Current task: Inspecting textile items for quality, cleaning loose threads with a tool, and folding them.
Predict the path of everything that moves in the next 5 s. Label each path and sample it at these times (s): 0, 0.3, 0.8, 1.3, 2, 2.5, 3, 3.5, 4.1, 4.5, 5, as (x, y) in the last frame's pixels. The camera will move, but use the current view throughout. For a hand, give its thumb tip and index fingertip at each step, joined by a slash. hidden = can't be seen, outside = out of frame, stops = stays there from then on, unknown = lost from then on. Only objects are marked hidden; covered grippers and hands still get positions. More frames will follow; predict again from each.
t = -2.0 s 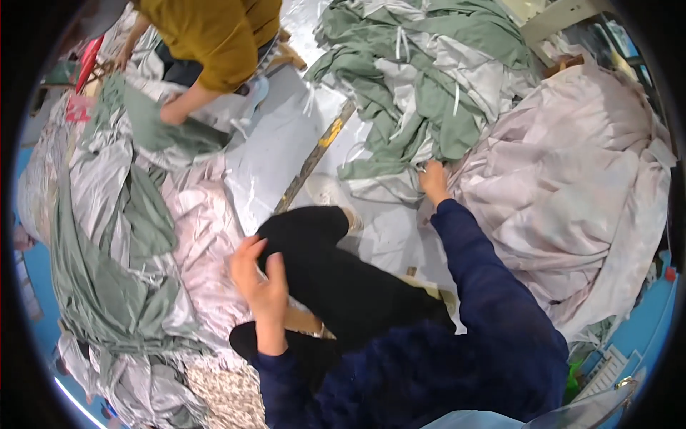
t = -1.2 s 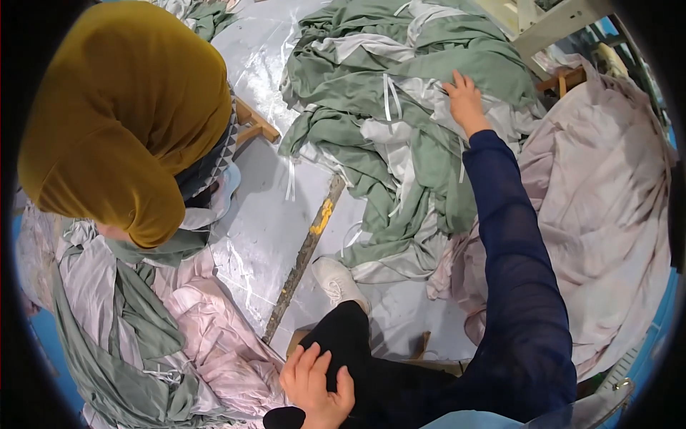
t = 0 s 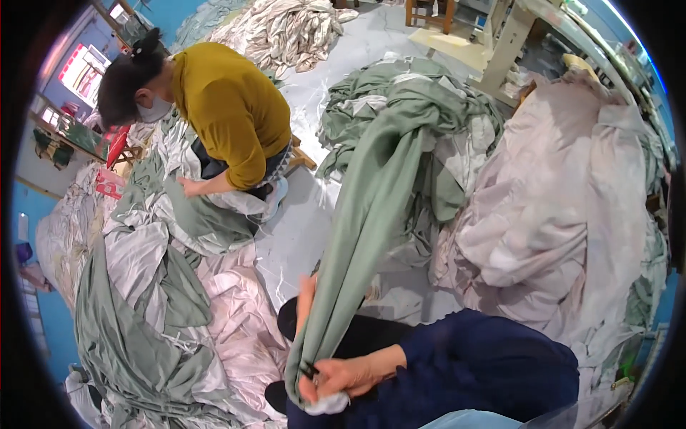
green and white duvet cover: (391, 172) (377, 206) (394, 216) (393, 199) (397, 212) (300, 379) (326, 334) (336, 310) (329, 323) stops
black thread snips: (310, 371) (369, 268) (409, 185) (388, 203) (468, 304) (447, 418) (358, 301) (353, 292) (334, 367) (324, 376) (325, 373)
left hand: (323, 283)/(331, 282) (352, 316)/(351, 298) (378, 286)/(372, 276) (364, 255)/(366, 254) (364, 282)/(366, 272) outside outside outside (325, 387)/(325, 386) stops
right hand: (318, 398)/(306, 395) (369, 397)/(351, 394) (407, 191)/(408, 181) (382, 206)/(385, 199) (442, 325)/(441, 323) outside/(450, 426) (358, 315)/(362, 312) (350, 305)/(353, 302) (328, 374)/(328, 369) (325, 386)/(323, 380) (326, 384)/(328, 380)

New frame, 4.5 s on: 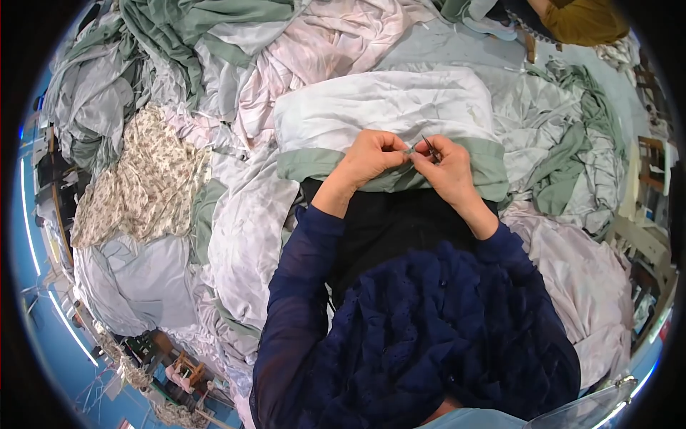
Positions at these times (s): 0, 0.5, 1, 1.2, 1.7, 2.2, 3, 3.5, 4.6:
black thread snips: (432, 149) (434, 148) (438, 132) (454, 120) (431, 157) (432, 159) (441, 155) (427, 158) (421, 160)
right hand: (416, 156)/(420, 149) (417, 155)/(421, 155) (424, 142)/(433, 151) (435, 131)/(437, 139) (430, 160)/(431, 150) (429, 160)/(430, 150) (435, 156)/(436, 148) (423, 163)/(425, 152) (422, 165)/(424, 154)

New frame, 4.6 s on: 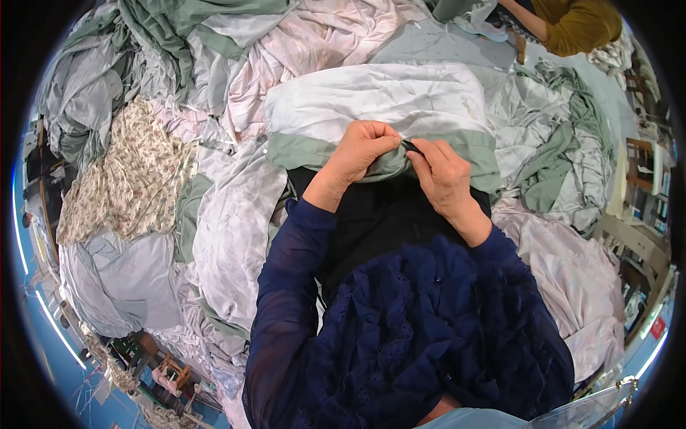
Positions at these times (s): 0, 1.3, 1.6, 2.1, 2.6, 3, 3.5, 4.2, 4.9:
green and white duvet cover: (405, 110) (412, 107) (401, 116) (407, 119) (416, 123) (404, 124) (392, 104) (417, 98) (447, 94)
black thread snips: (414, 149) (439, 146) (461, 150) (479, 157) (485, 152) (502, 151) (480, 92) (474, 93) (486, 117)
left hand: (398, 139)/(399, 143) (392, 147)/(389, 149) (381, 167)/(382, 164) (380, 184)/(385, 185) (272, 144)/(268, 144) (189, 159)/(187, 160) (241, 142)/(238, 142) (394, 99)/(389, 97) (420, 87)/(422, 88)
right hand: (415, 154)/(417, 142) (430, 154)/(431, 130) (457, 155)/(458, 144) (478, 158)/(481, 149) (475, 155)/(480, 146) (489, 153)/(495, 149) (470, 98)/(480, 99) (463, 95)/(472, 99) (475, 121)/(475, 118)

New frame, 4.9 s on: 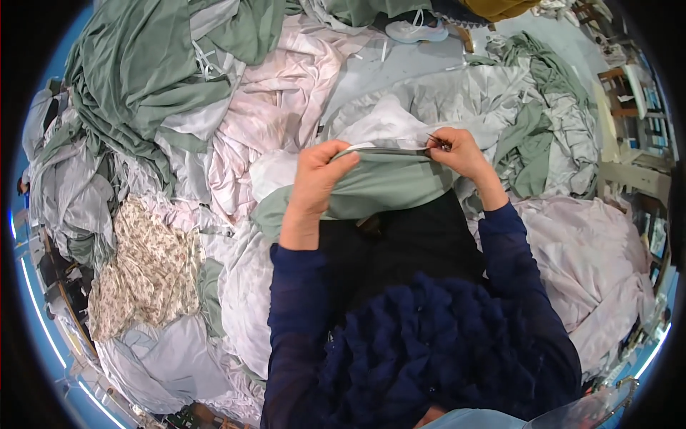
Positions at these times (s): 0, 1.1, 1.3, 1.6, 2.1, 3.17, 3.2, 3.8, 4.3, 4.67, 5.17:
green and white duvet cover: (391, 145) (359, 168) (361, 164) (360, 162) (358, 161) (363, 164) (363, 164) (363, 166) (361, 166) (361, 165) (348, 170)
black thread snips: (441, 145) (448, 197) (452, 198) (405, 179) (398, 172) (428, 178) (428, 181) (421, 171) (423, 184) (472, 168) (445, 172)
left hand: (358, 159)/(360, 157) (376, 205)/(376, 201) (376, 183)/(376, 189) (381, 182)/(379, 183) (382, 184)/(382, 177) (386, 191)/(388, 183) (387, 191)/(389, 183) (385, 184)/(394, 185) (346, 180)/(365, 181) (300, 186)/(323, 183) (310, 185)/(323, 176)
right hand: (430, 154)/(430, 150) (446, 194)/(443, 188) (447, 200)/(444, 191) (400, 184)/(395, 165) (395, 173)/(396, 169) (435, 179)/(427, 174) (435, 184)/(427, 179) (403, 182)/(399, 186) (405, 190)/(405, 193) (457, 163)/(457, 165) (381, 197)/(379, 188)

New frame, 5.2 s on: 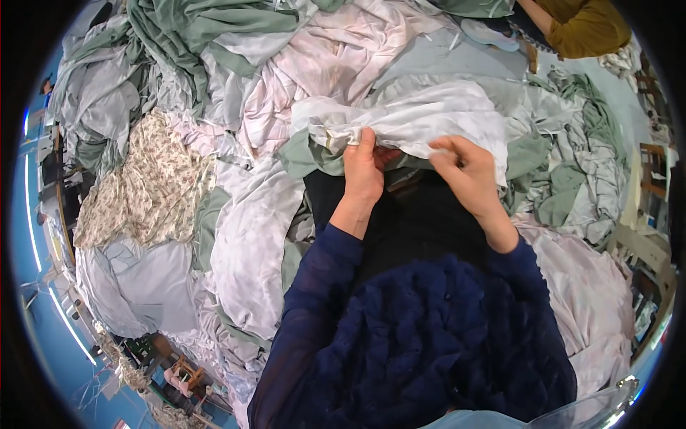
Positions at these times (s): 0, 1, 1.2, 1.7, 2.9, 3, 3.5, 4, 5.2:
black thread snips: (498, 160) (440, 146) (439, 135) (442, 165) (452, 165) (474, 174) (464, 166) (408, 147) (430, 144)
left hand: (366, 127)/(379, 124) (380, 135)/(387, 131) (389, 138)/(396, 137) (386, 132)/(395, 134) (334, 129)/(359, 123) (327, 130)/(351, 121) (360, 126)/(370, 127) (391, 143)/(394, 141) (395, 145)/(394, 141)
right hand: (437, 158)/(437, 149) (430, 142)/(433, 144) (422, 141)/(428, 146) (437, 162)/(437, 161) (436, 174)/(437, 179) (458, 175)/(459, 180) (447, 164)/(449, 153) (404, 152)/(410, 146) (421, 149)/(428, 151)

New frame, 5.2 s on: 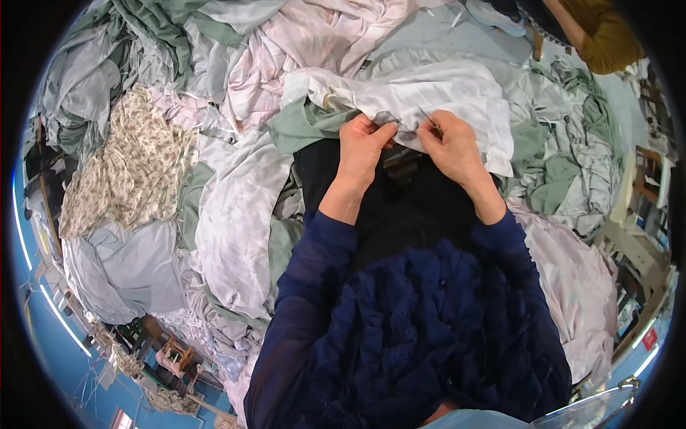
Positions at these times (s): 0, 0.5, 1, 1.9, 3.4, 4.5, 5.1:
black thread snips: (433, 125) (434, 121) (438, 112) (466, 153) hidden (444, 102) (426, 100)
left hand: (395, 125)/(393, 120) (395, 124)/(392, 119) (403, 132)/(403, 127) (355, 101)/(366, 105) (409, 148)/(409, 144) (385, 80)/(385, 86) (393, 93)/(394, 92)
right hand: (423, 130)/(430, 133) (414, 136)/(420, 126) (421, 118)/(424, 120) (450, 165)/(455, 170) (431, 192)/(413, 182) (431, 105)/(432, 90) (413, 104)/(418, 89)

